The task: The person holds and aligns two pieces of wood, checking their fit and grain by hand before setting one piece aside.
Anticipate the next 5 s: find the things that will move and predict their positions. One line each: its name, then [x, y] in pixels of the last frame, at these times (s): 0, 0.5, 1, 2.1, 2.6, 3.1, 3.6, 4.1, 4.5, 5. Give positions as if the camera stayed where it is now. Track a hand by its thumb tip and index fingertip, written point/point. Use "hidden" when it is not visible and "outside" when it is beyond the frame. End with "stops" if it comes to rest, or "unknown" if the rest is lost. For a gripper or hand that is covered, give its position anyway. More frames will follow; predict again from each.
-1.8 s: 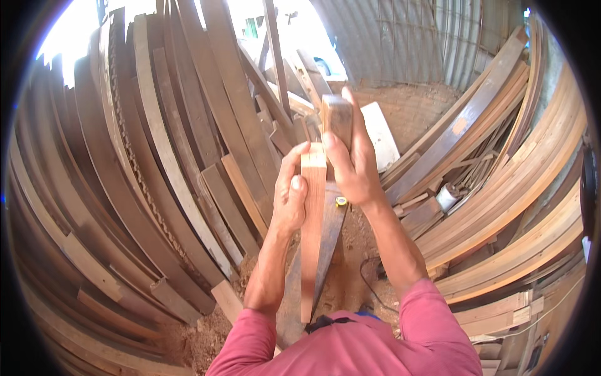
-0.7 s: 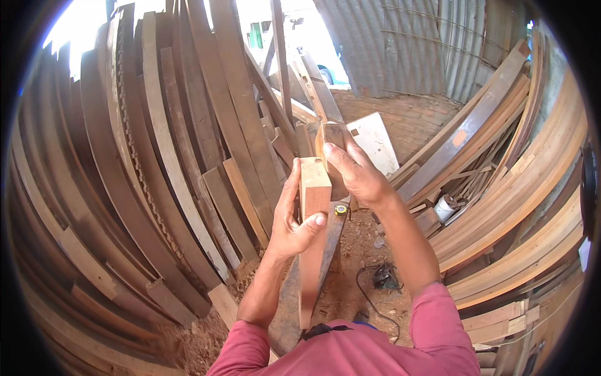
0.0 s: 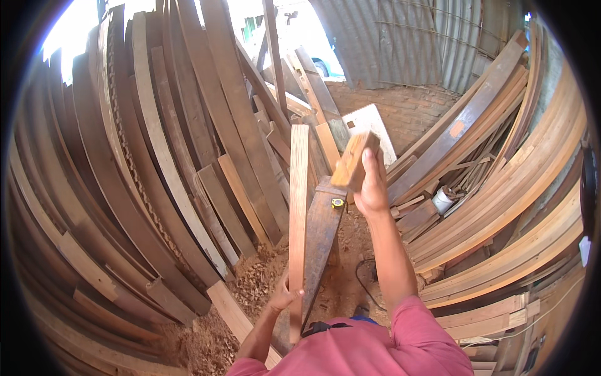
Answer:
reddish wooden plank: [298, 230] [308, 274] [313, 278] [330, 254] [336, 257] [334, 244] [344, 225] [369, 184] [375, 165] [316, 149]
small dark wooden gauge block: [354, 160] [350, 276] [359, 287] [345, 274] [351, 270] [354, 276] [365, 223] [387, 158] [395, 145] [371, 158]
left hand: [305, 292]/[297, 266] [305, 278]/[307, 272] [298, 301]/[313, 311] [318, 269]/[339, 271] [324, 270]/[342, 272] [324, 251]/[348, 255] [347, 264]/[336, 220] [373, 209]/[360, 161] [382, 190]/[367, 143] [318, 149]/[290, 120]
right hand: [367, 150]/[359, 138] [354, 266]/[351, 260] [363, 276]/[359, 271] [342, 270]/[344, 256] [348, 272]/[351, 254] [347, 285]/[362, 253] [362, 233]/[378, 198] [384, 169]/[393, 141] [390, 151]/[402, 125] [373, 157]/[368, 138]

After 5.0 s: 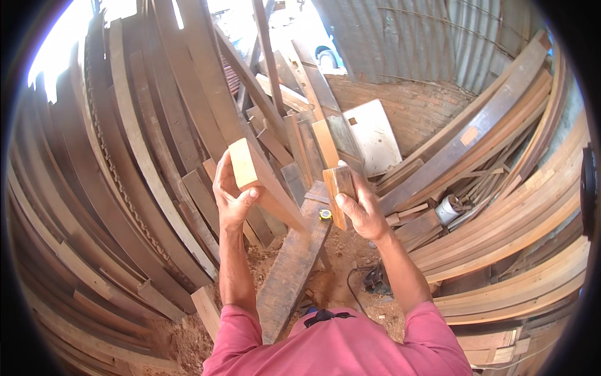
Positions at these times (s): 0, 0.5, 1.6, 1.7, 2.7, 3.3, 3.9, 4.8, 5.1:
reddish wooden plank: [265, 186] [242, 192] [253, 191] [255, 192] [269, 188] [278, 159] [283, 172] [279, 274] [296, 299]
small dark wooden gauge block: [340, 194] [257, 171] [288, 158] [286, 162] [283, 145] [289, 140] [300, 139] [310, 277] [316, 303]
left hand: [260, 192]/[239, 146] [232, 169]/[235, 132] [249, 156]/[234, 127] [251, 155]/[234, 130] [254, 164]/[276, 129] [284, 187]/[262, 131] [284, 205]/[275, 143] [281, 319]/[275, 266] [271, 352]/[284, 315]
right hand: [340, 195]/[341, 164] [243, 203]/[272, 147] [279, 169]/[310, 129] [275, 175]/[305, 135] [268, 167]/[303, 123] [284, 140]/[308, 100] [288, 147]/[313, 114] [320, 262]/[301, 259] [322, 292]/[305, 292]

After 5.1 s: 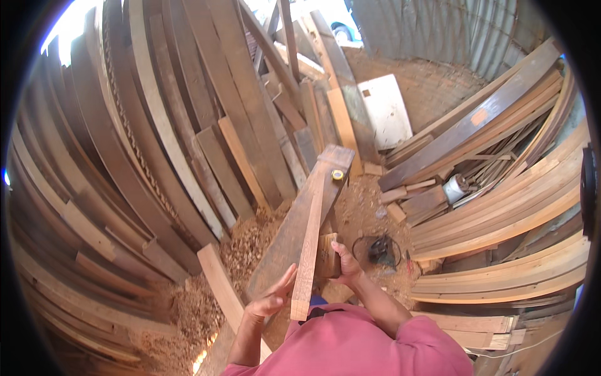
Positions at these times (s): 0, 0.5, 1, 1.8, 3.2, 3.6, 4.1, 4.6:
reddish wooden plank: [309, 246] [318, 232] [327, 226] [322, 228] [309, 249] [309, 249] [287, 297] [260, 374]
small dark wooden gauge block: [327, 256] [324, 259] [328, 251] [319, 287] [308, 287] [338, 281] [335, 255] [315, 262]
left hand: [281, 301]/[295, 265] [299, 256]/[317, 265] [305, 251]/[326, 254] [302, 251]/[326, 261] [285, 293]/[278, 280] [294, 279]/[283, 272] [294, 336]/[288, 332] outside
right hand: [333, 244]/[316, 243] [322, 254]/[315, 249] [322, 251]/[336, 236] [313, 293]/[329, 269] [301, 280]/[302, 279] [329, 276]/[329, 277] [324, 255]/[324, 250] [305, 271]/[304, 264]

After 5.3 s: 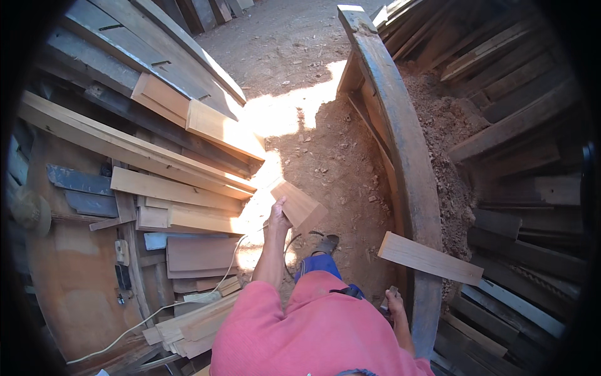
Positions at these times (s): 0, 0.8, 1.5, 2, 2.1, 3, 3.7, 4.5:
reddish wooden plank: [296, 207] [219, 156] [219, 156] hidden hidden hidden hidden hidden
pale wooden plank: [430, 259] [430, 259] [430, 259] [429, 254] [434, 255] [420, 278] [417, 302] [409, 320]
small dark wooden gauge block: [389, 301] [385, 272] [382, 315] [352, 354] [356, 351] [369, 325] [386, 332] [401, 358]
left hand: [283, 195]/[290, 194] [263, 193]/[267, 194] [404, 234]/[411, 211] [408, 266]/[433, 246] [407, 262]/[434, 244] [414, 249]/[431, 263] [423, 292]/[426, 297] [411, 319]/[416, 319]
right hand: [387, 291]/[390, 289] [377, 266]/[382, 266] [385, 308]/[387, 312] [366, 351]/[361, 351] [371, 347]/[364, 348] [379, 323]/[373, 323] [396, 334]/[387, 337] [407, 358]/[394, 362]

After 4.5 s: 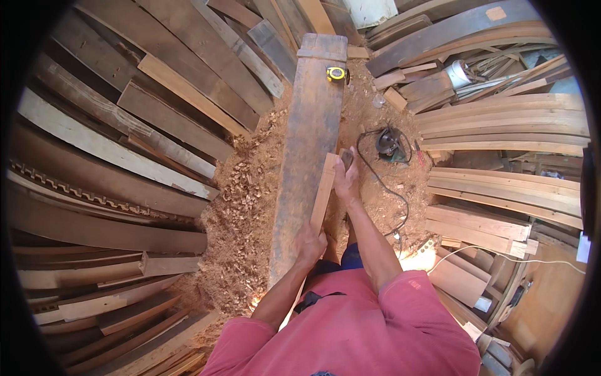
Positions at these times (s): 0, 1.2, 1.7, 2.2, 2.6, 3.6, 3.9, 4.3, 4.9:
pale wooden plank: [317, 214] [318, 201] [263, 115] [268, 239] [338, 205] [275, 257] [359, 307] [329, 252] [321, 183]
small dark wooden gauge block: [346, 162] [339, 189] [402, 176] [382, 300] hidden [362, 232] [346, 270] [348, 222] [348, 223]
left hand: [321, 230]/[311, 220] [316, 226]/[304, 210] [311, 228]/[270, 207] outside/[77, 323] unknown
right hand: [339, 162]/[354, 151] [336, 175]/[330, 170] [338, 256]/[351, 94] [402, 363]/[429, 143] unknown

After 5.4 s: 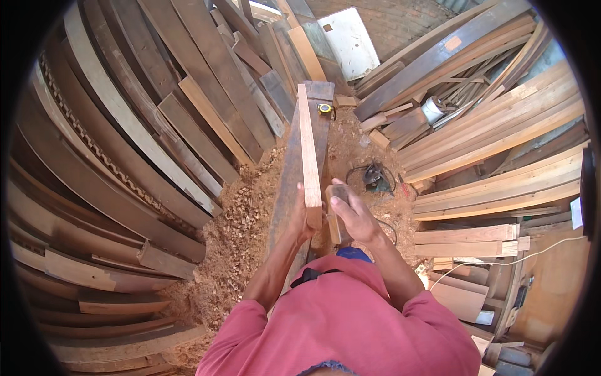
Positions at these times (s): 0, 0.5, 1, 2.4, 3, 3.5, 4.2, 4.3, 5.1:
pale wooden plank: [310, 160] [313, 162] [314, 163] [304, 190] [314, 174] [312, 176] [318, 161] [321, 159] [330, 124]
small dark wooden gauge block: [336, 207] [332, 179] [338, 202] [323, 239] [338, 226] [335, 231] [346, 198] [349, 190] [367, 133]
left hand: [297, 186]/[323, 189] [303, 189]/[326, 191] [302, 192]/[325, 194] [306, 235]/[314, 232] [316, 207]/[313, 197] [311, 207]/[315, 197] [311, 195]/[305, 171] [321, 213]/[308, 166] [337, 153]/[325, 81]
right hand: [333, 198]/[336, 179] [327, 183]/[333, 165] [329, 205]/[334, 184] [316, 233]/[315, 226] [337, 220]/[337, 198] [330, 225]/[332, 203] [338, 208]/[347, 166] [342, 199]/[350, 157] [359, 149]/[372, 94]

